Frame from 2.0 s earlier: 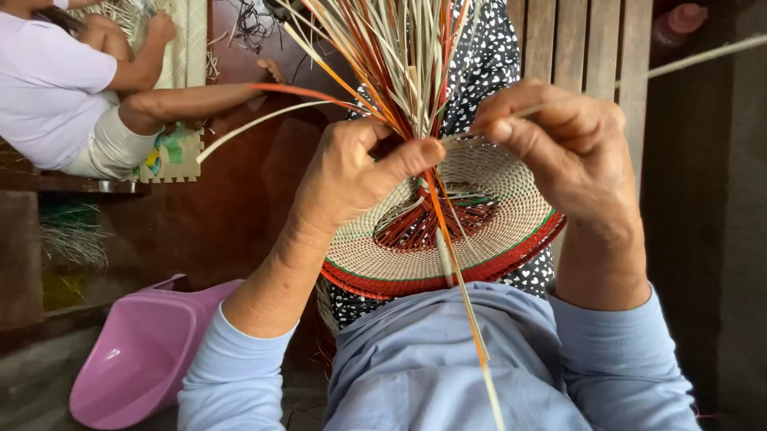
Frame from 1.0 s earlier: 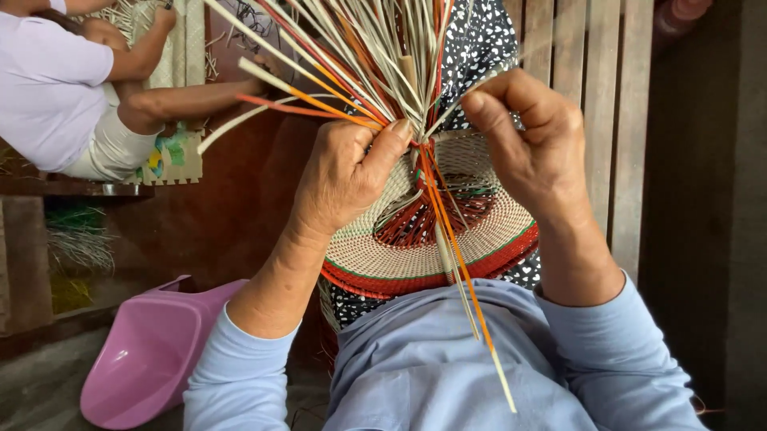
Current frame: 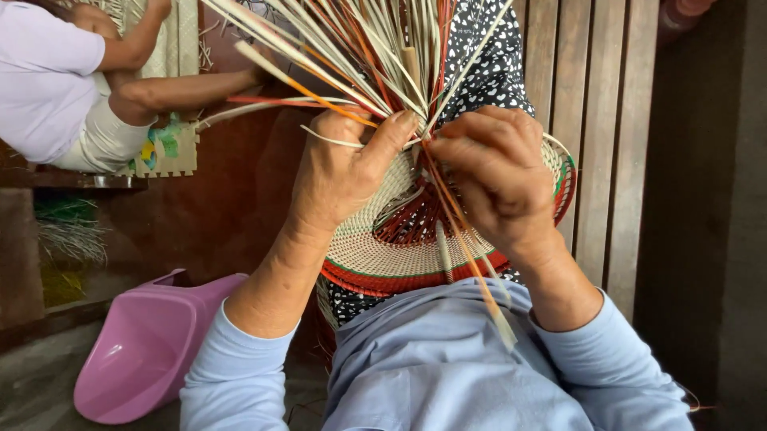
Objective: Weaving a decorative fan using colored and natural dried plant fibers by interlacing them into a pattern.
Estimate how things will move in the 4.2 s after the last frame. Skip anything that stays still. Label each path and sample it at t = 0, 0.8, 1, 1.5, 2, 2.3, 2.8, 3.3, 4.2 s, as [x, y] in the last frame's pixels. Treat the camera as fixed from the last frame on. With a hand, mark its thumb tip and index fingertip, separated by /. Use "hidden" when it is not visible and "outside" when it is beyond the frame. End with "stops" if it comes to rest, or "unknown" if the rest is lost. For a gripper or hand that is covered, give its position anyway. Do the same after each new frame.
woven fan with loose fiber ends: [429, 201] [432, 197] [435, 197] [437, 200] [441, 209] [444, 206] [444, 212] [443, 211] [437, 216]
left hand: [410, 118]/[414, 106] [407, 113]/[407, 107] [431, 137]/[422, 98] [424, 133]/[418, 75] [423, 146]/[425, 100] [407, 151]/[386, 153] [447, 181]/[419, 168] [439, 174]/[421, 165] [400, 190]/[386, 191]
right hand: [452, 156]/[433, 146] [455, 115]/[456, 110] [452, 119]/[451, 119] [458, 191]/[446, 180] [442, 177]/[473, 169] [443, 160]/[471, 130] [448, 157]/[467, 142] [446, 162]/[465, 145] [439, 171]/[461, 150]

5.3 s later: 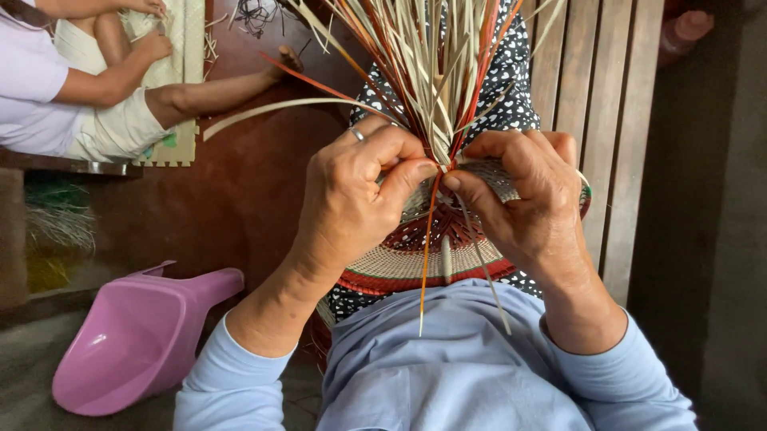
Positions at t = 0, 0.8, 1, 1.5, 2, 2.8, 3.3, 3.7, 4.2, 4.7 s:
left hand: [434, 158]/[412, 170] [407, 167]/[401, 172] [407, 213]/[395, 217] [437, 196]/[420, 163] [425, 157]/[420, 156] [423, 162]/[412, 168] [429, 160]/[398, 173] [436, 164]/[391, 185] [439, 162]/[405, 172] [437, 148]/[409, 160]
right hand: [446, 178]/[472, 159] [466, 170]/[482, 156] [472, 176]/[487, 160] [447, 187]/[469, 164] [449, 208]/[472, 139] [449, 221]/[435, 200] [456, 166]/[452, 153] [450, 134]/[456, 155] [467, 158]/[463, 158] [583, 153]/[563, 143]

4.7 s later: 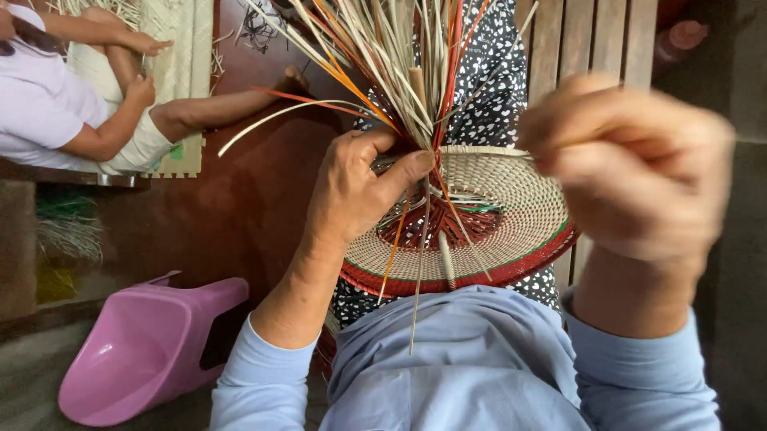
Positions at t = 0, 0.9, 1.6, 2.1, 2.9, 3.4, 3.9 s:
woven fan with loose fiber ends: [441, 213] [435, 215] [434, 218] [506, 221] [483, 180] stops
left hand: [431, 157]/[405, 169] [420, 149]/[390, 170] [417, 160]/[383, 177] [474, 109]/[496, 95] [502, 101]/[495, 113] [491, 96]/[498, 102] [485, 104]/[488, 104]
right hand: [565, 159]/[548, 150] [431, 176]/[437, 170] [447, 231]/[449, 215] [598, 322]/[625, 243] [518, 105]/[506, 98] [501, 89]/[504, 78] [500, 104]/[503, 106]

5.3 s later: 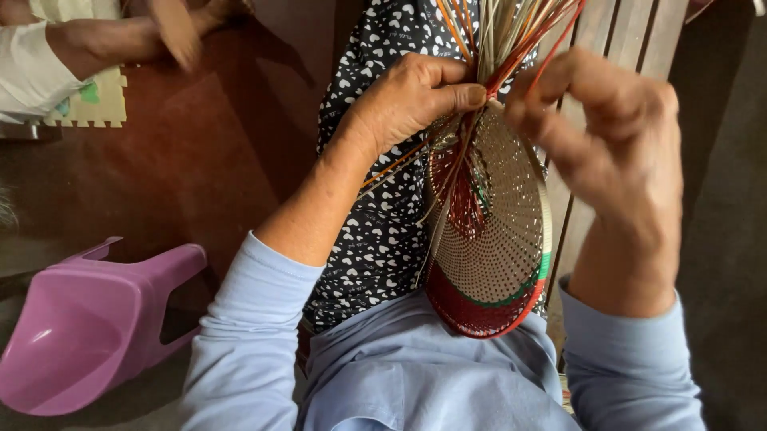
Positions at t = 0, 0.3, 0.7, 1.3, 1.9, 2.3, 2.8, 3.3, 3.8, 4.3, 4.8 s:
left hand: [490, 95]/[458, 114] [486, 97]/[464, 116] [491, 93]/[483, 118] [488, 95]/[488, 115] [480, 95]/[455, 121] [476, 94]/[471, 117] [479, 93]/[484, 96] [471, 96]/[487, 88] [468, 96]/[480, 103] [466, 94]/[475, 104] [471, 77]/[476, 94]
right hand: [511, 99]/[541, 129] [436, 255]/[450, 257] [439, 255]/[461, 276] [422, 292]/[445, 294] [517, 90]/[506, 71] [483, 84]/[491, 81] [526, 73]/[530, 62] [548, 287]/[510, 261] [529, 121]/[523, 118] [488, 76]/[482, 92] [488, 75]/[493, 104]

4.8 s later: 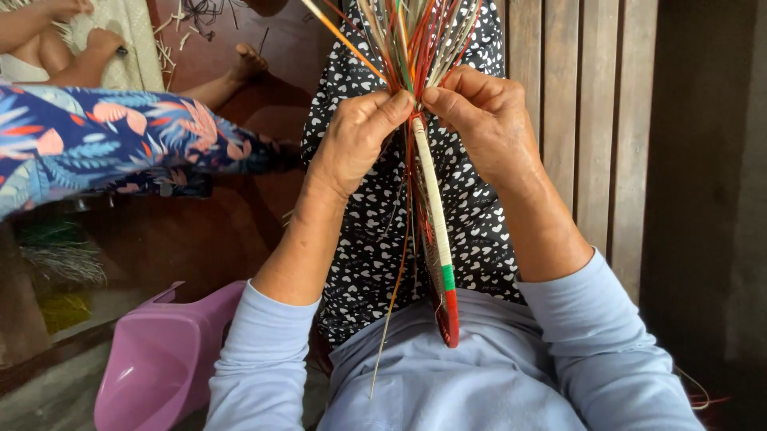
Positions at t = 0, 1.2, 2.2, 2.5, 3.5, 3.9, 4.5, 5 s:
woven fan with loose fiber ends: [430, 210] [432, 210] [435, 215] [430, 217] [412, 220] [390, 219] [363, 244] [358, 266]
left hand: [408, 95]/[426, 108] [417, 96]/[411, 130] [410, 110]/[405, 134] [405, 107]/[421, 122] [398, 136]/[391, 147] [367, 115]/[389, 106] [349, 170]/[357, 130] [334, 163]/[358, 125]
right hand: [426, 90]/[438, 114] [431, 85]/[462, 83] [429, 127]/[434, 122] [442, 178]/[450, 167] [408, 309]/[408, 290] [373, 346]/[370, 316] [370, 374]/[360, 359] [324, 182]/[339, 127]

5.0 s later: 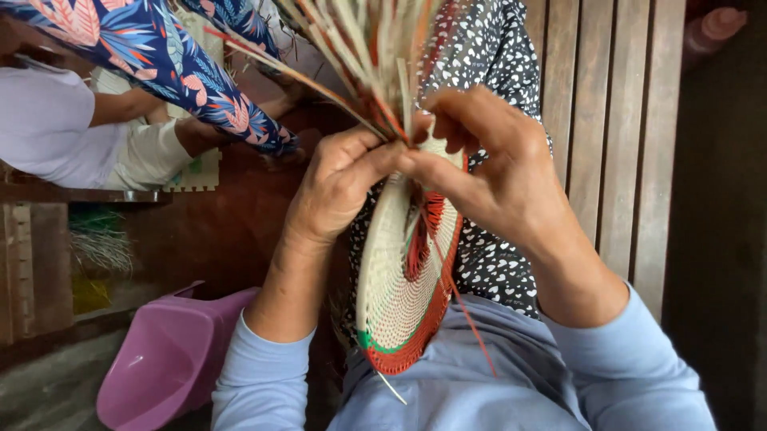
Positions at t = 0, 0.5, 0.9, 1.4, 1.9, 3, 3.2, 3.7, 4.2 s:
woven fan with loose fiber ends: [413, 237] [425, 233] [429, 232] [434, 236] [431, 233] [438, 236] [435, 232] stops
left hand: [406, 148]/[425, 124] [426, 129]/[451, 130] [443, 132]/[454, 141] [442, 126]/[429, 155] [437, 124]/[414, 158] [448, 123]/[435, 151] [445, 121]/[432, 152] [440, 121]/[429, 150] [443, 119]/[419, 155]
right hand: [401, 159]/[419, 116] [453, 91]/[454, 125] [462, 122]/[454, 114] [470, 98]/[472, 113] [502, 150]/[495, 147] [449, 105]/[459, 122] [455, 107]/[471, 124] [464, 122]/[463, 133] [471, 121]/[462, 117]

